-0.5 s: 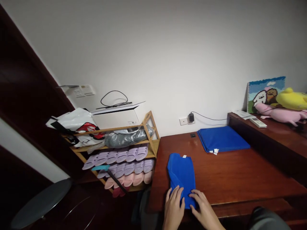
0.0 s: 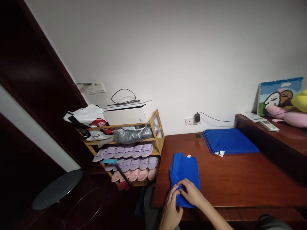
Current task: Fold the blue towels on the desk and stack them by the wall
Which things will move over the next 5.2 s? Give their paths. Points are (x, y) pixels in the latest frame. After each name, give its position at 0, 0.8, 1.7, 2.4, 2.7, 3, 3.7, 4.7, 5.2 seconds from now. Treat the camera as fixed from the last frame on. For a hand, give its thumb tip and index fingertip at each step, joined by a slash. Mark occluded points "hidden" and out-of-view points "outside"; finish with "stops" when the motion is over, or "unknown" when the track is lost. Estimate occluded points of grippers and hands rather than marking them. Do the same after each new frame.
blue towel: (185, 177) (185, 177) (209, 166) (208, 181) (207, 168) (206, 177) (207, 181) (208, 179) (208, 179)
left hand: (176, 207)/(182, 190) (182, 207)/(188, 204) (141, 169)/(141, 165) (165, 154)/(164, 152) (174, 169)/(174, 162) (170, 179)/(169, 170) (173, 163)/(173, 158) (172, 161)/(170, 155) (172, 161)/(171, 155)
right hand: (182, 190)/(176, 185) (185, 192)/(180, 188) (294, 149)/(287, 148) (252, 147)/(253, 147) (233, 170)/(233, 163) (235, 175)/(234, 166) (235, 163)/(236, 157) (231, 159)/(234, 153) (222, 156)/(223, 153)

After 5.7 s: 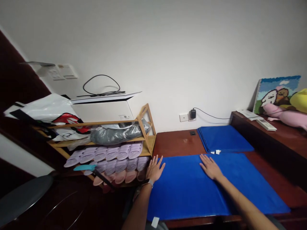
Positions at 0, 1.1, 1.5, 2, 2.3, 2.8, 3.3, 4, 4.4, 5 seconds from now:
right hand: (200, 164)/(199, 156) (185, 165)/(185, 156) (234, 161)/(234, 154) (239, 159)/(237, 149) (195, 160)/(195, 153) (230, 161)/(231, 154) (234, 158)/(234, 152) (219, 182)/(217, 171) (258, 185)/(253, 173) (198, 167)/(198, 158)

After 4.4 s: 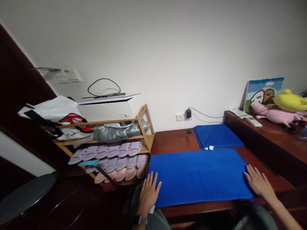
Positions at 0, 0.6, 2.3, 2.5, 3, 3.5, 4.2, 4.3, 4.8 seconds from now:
blue towel: (200, 176) (200, 176) (202, 177) (203, 176) (187, 177) (169, 185) (169, 185) (170, 184) (168, 172)
left hand: (159, 183)/(156, 172) (165, 163)/(164, 156) (264, 198)/(263, 197) (262, 205)/(260, 199) (205, 192)/(205, 193) (141, 207)/(143, 212) (140, 205)/(143, 205) (139, 200)/(141, 201) (137, 161)/(136, 158)
right hand: (245, 176)/(242, 166) (192, 161)/(192, 154) (235, 152)/(234, 151) (236, 151)/(236, 149) (193, 139)/(192, 139) (151, 161)/(150, 160) (158, 154)/(154, 154) (162, 151)/(158, 150) (193, 133)/(190, 131)

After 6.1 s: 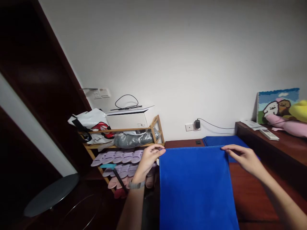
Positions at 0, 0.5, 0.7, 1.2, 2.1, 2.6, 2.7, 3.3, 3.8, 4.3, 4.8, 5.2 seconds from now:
blue towel: (196, 190) (192, 186) (192, 183) (194, 177) (197, 184) (195, 181) stops
left hand: (165, 151)/(164, 148) (183, 167)/(184, 163) (184, 171)/(183, 163) (181, 175)/(178, 173) (185, 175)/(183, 167) (185, 170)/(184, 164) (191, 168)/(190, 161) (180, 167)/(177, 161) (178, 166)/(175, 160) (210, 171)/(208, 163) (179, 167)/(175, 160) (179, 167)/(176, 160)
right hand: (226, 151)/(223, 150) (198, 170)/(200, 163) (197, 170)/(200, 163) (193, 166)/(192, 158) (205, 170)/(207, 163) stops

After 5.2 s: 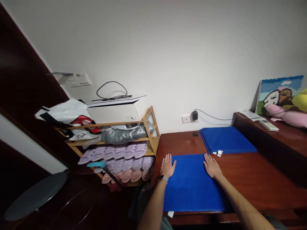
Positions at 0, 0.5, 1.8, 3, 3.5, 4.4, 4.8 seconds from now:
left hand: (175, 160)/(171, 153) (202, 164)/(202, 156) (178, 160)/(176, 153) (173, 170)/(169, 162) (205, 179)/(199, 168) (170, 186)/(166, 174) (212, 187)/(209, 174)

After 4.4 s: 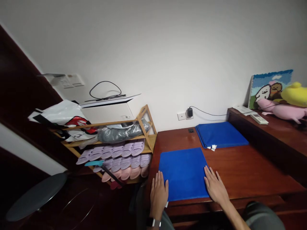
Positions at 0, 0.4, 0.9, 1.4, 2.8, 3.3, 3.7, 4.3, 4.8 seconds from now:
left hand: (166, 180)/(162, 170) (205, 179)/(202, 167) (165, 189)/(160, 178) (169, 186)/(165, 174) (164, 183)/(160, 172) (198, 173)/(196, 164) (163, 176)/(162, 166) (184, 170)/(182, 160) (169, 165)/(167, 158)
right hand: (204, 177)/(203, 167) (205, 178)/(204, 168) (205, 178)/(205, 168) (205, 184)/(206, 173) (201, 170)/(202, 161) (202, 171)/(202, 163) (202, 171)/(203, 162) (200, 165)/(201, 157) unknown

